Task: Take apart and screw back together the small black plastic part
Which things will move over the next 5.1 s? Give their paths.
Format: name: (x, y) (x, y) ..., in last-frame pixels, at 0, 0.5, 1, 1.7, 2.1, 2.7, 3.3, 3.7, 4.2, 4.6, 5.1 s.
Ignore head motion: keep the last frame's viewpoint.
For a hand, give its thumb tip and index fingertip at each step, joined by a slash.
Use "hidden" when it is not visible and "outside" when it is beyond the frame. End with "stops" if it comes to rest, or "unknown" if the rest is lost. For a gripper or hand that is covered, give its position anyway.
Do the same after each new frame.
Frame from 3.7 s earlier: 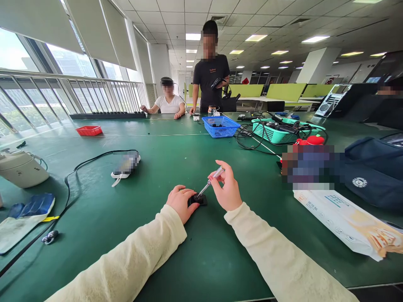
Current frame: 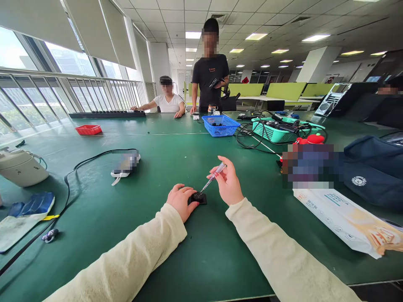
small black plastic insert with metal pins: hidden hidden hidden hidden hidden hidden (199, 202) (198, 213) stops
right hand: (215, 170)/(217, 159) (215, 168)/(222, 159) (214, 171)/(219, 162) (216, 170)/(219, 158) (215, 169)/(219, 161) (217, 171)/(220, 166) (216, 170)/(220, 169) (214, 169)/(219, 167) (216, 169)/(220, 163) (214, 170)/(217, 164) (220, 170)/(223, 162)

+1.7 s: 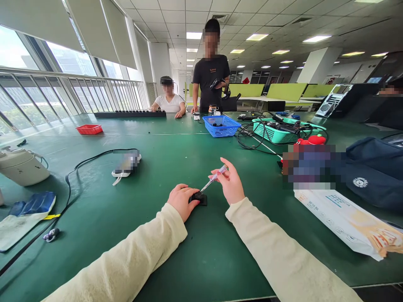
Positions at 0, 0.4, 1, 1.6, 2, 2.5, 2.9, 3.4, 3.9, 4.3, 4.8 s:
small black plastic insert with metal pins: hidden hidden hidden (200, 202) (199, 213) stops
right hand: (217, 171)/(220, 159) (216, 169)/(220, 161) (217, 171)/(221, 166) (216, 170)/(221, 169) (215, 170)/(220, 167) (217, 169)/(221, 163) (215, 171)/(218, 165) (221, 170)/(224, 163) (210, 175)/(210, 167) (209, 175)/(211, 165) (212, 179)/(210, 169)

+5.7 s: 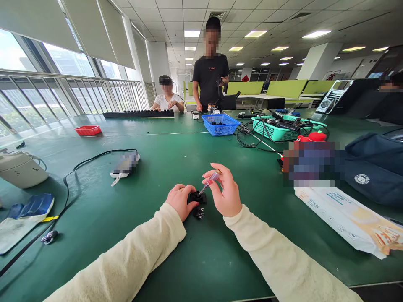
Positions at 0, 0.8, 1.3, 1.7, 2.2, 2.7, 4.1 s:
slim clear-handled screwdriver: (210, 181) (197, 190) (199, 186) (210, 183) (209, 181) (203, 181) (215, 178)
left hand: (195, 203)/(195, 194) (195, 201)/(194, 191) (196, 202)/(195, 192) (196, 203)/(195, 194) (195, 202)/(195, 194) (195, 202)/(196, 193) (197, 197)/(195, 183)
right hand: (211, 179)/(210, 166) (199, 189)/(191, 182) (196, 186)/(194, 175) (209, 183)/(206, 171) (208, 181)/(204, 172) (202, 182)/(198, 171) (214, 174)/(214, 167)

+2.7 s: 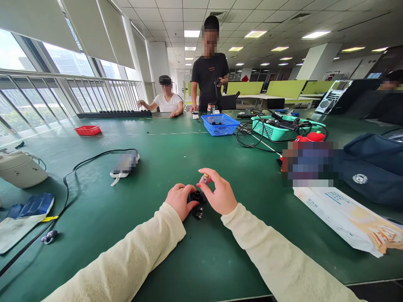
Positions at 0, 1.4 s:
slim clear-handled screwdriver: (203, 181) (215, 178)
left hand: (195, 202)/(196, 193) (197, 197)/(195, 183)
right hand: (202, 182)/(198, 171) (214, 174)/(214, 167)

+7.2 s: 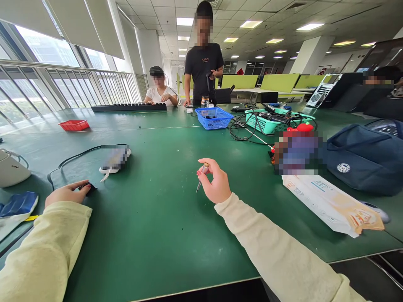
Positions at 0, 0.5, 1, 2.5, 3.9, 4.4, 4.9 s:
slim clear-handled screwdriver: (202, 174) (203, 174) (203, 175) (203, 174) (206, 175) (216, 174) (214, 177)
black plastic housing with square base: (88, 188) (84, 190) (89, 186) (93, 187) (191, 197) stops
left hand: (90, 182)/(85, 184) (82, 195)/(77, 191) (89, 183)/(91, 169) (97, 185)/(94, 177) (194, 201)/(195, 185) (189, 196)/(192, 186) (190, 200)/(192, 186)
right hand: (200, 171)/(198, 163) (201, 171)/(199, 163) (201, 171)/(199, 163) (200, 172)/(198, 164) (201, 166)/(207, 172) (213, 154)/(219, 172) (217, 157)/(214, 175)

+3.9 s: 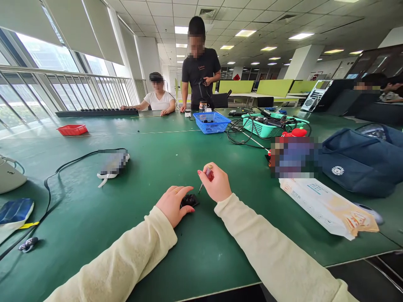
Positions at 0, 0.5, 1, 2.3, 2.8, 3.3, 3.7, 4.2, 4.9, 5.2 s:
slim clear-handled screwdriver: (205, 180) (214, 179) (212, 181) (206, 184) (208, 180) (208, 180) (199, 180) (203, 176) (198, 179) (203, 175)
right hand: (200, 170)/(206, 176) (212, 159)/(217, 176) (215, 161)/(212, 179) (204, 170)/(206, 187) (208, 160)/(211, 179) (210, 159)/(211, 177) (192, 165)/(200, 182) (199, 156)/(204, 172) (189, 166)/(201, 181) (199, 158)/(204, 173)

